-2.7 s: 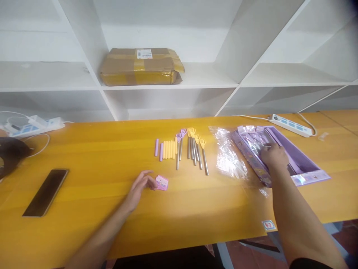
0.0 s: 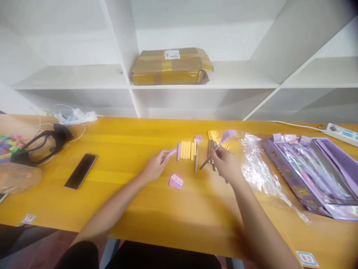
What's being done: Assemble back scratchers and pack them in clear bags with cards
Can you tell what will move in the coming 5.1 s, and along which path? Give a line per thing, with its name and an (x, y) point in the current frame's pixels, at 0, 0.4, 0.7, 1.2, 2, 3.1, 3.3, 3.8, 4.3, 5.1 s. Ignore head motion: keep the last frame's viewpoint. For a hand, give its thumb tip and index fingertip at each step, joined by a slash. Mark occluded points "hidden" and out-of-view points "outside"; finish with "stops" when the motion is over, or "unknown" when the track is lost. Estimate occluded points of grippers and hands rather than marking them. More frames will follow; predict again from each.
purple claw with telescopic metal shaft: (215, 150) (196, 170) (195, 170) (196, 171) (196, 170) (194, 179) (193, 181) (192, 183) (194, 187) (191, 181)
purple handle grip: (169, 155) (158, 173) (160, 174) (160, 175) (161, 176) (160, 179) (159, 184) (157, 189) (158, 196) (159, 184)
left hand: (168, 157)/(170, 155) (160, 173)/(160, 176) (162, 177)/(162, 176) (163, 177)/(163, 177) (163, 178)/(165, 176) (154, 172)/(157, 173) (154, 172)/(158, 176) (154, 172)/(159, 178) (155, 172)/(160, 180) (151, 169)/(155, 177)
right hand: (208, 151)/(209, 157) (197, 166)/(192, 171) (197, 168)/(191, 172) (196, 169)/(189, 174) (198, 169)/(192, 168) (209, 162)/(208, 167) (208, 162)/(207, 166) (206, 163)/(204, 167) (206, 162)/(204, 163) (207, 161)/(206, 163)

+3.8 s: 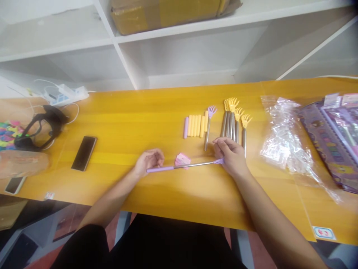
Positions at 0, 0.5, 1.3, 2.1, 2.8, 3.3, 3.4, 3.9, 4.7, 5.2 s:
purple claw with telescopic metal shaft: (200, 164) (202, 167) (199, 162) (194, 167) (191, 170) (189, 164) (187, 165) (186, 159) (230, 158) (236, 160)
purple handle grip: (160, 170) (162, 176) (161, 166) (161, 167) (169, 171) (164, 166) (161, 166) (159, 161) (111, 150) (119, 155)
left hand: (156, 153)/(162, 159) (157, 153)/(163, 161) (151, 151)/(157, 158) (151, 157)/(158, 160) (170, 170)/(174, 167) (172, 167)/(174, 164) (172, 166)/(171, 164) (164, 160)/(162, 164) (115, 141)/(111, 152) (122, 149)/(121, 157)
right hand: (218, 140)/(214, 143) (218, 138)/(215, 140) (220, 137)/(218, 139) (212, 149)/(200, 152) (198, 151)/(192, 155) (192, 165)/(191, 161) (191, 163)/(193, 163) (202, 162)/(200, 157) unknown

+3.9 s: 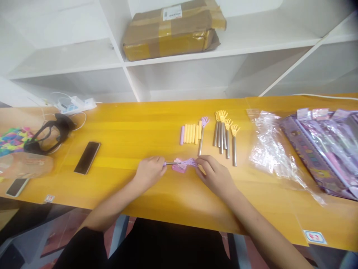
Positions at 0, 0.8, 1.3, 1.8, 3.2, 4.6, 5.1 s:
purple claw with telescopic metal shaft: (182, 163) (221, 162) (226, 164) (222, 165) (188, 157) (224, 167) (220, 165)
purple handle grip: (157, 165) (115, 153) (122, 158) (126, 159) (166, 159) (119, 157) (117, 158)
left hand: (162, 164)/(160, 168) (119, 145)/(115, 155) (124, 152)/(123, 160) (127, 156)/(125, 162) (167, 159)/(167, 162) (121, 152)/(122, 158) (121, 152)/(120, 160)

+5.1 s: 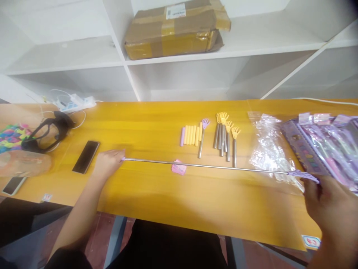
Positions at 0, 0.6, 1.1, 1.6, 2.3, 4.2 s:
purple claw with telescopic metal shaft: (220, 168) (219, 172) (190, 177) (188, 179) (187, 181) (191, 172)
purple handle grip: (116, 158) (130, 164) (161, 182) (158, 180) (157, 181) (155, 173)
left hand: (121, 153)/(119, 160) (132, 160)/(134, 163) (161, 180)/(161, 185) (159, 178)/(159, 184) (159, 179)/(160, 184) (154, 169)/(154, 174)
right hand: (298, 180)/(306, 182) (296, 183)/(294, 187) (209, 179)/(207, 178) (208, 179)/(206, 177) (211, 183)/(203, 177) (225, 181)/(220, 179)

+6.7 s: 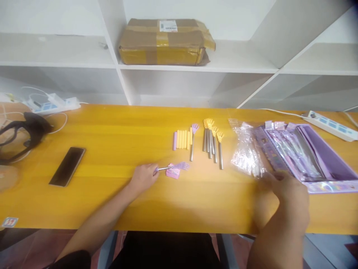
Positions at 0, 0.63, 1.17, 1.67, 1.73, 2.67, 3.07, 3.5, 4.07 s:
purple claw with telescopic metal shaft: (173, 167) (170, 154) (183, 162) (187, 175) (188, 177) (178, 176) (175, 177) (173, 174) (167, 171)
purple handle grip: (151, 172) (163, 180) (166, 188) hidden hidden hidden hidden (188, 185) (190, 184)
long clear plastic bag: (263, 173) (194, 156) (165, 187) (157, 166) (156, 167) (155, 161) (155, 162) (157, 162) (153, 159)
left hand: (154, 170)/(154, 174) (170, 181)/(176, 172) (171, 181)/(177, 189) (150, 157)/(161, 154) (148, 156)/(158, 152) (162, 168)/(163, 166) (166, 171)/(167, 169) (168, 173)/(169, 170) (162, 167)/(163, 167)
right hand: (264, 173)/(266, 176) (184, 181)/(177, 169) (176, 170)/(174, 168) unknown

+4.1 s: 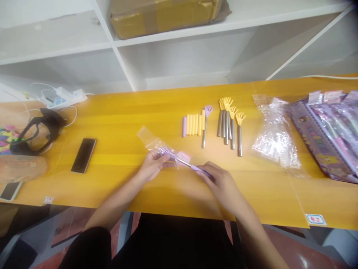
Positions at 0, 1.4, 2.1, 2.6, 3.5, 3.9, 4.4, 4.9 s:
purple claw with telescopic metal shaft: (176, 158) (160, 141) (164, 138) (166, 137) (163, 140) (167, 141) (170, 140) (169, 136)
purple handle grip: (201, 172) (175, 161) (172, 159) (173, 160) (175, 162) (176, 163) stops
long clear plastic bag: (158, 147) (165, 150) (167, 147) (169, 148) (168, 150) (171, 151) (172, 150) (171, 145)
left hand: (169, 155)/(170, 155) (176, 161)/(179, 162) (175, 160)/(179, 163) (176, 159)/(179, 165) (176, 159)/(180, 164) (181, 164)/(184, 166) (185, 175)/(187, 166) (185, 174)/(186, 165)
right hand: (198, 171)/(193, 171) (180, 170)/(189, 167) (182, 177)/(182, 173) (185, 178)/(182, 178) (189, 184)/(183, 183) (186, 176)/(180, 174) (184, 169)/(184, 163) (187, 167)/(185, 161)

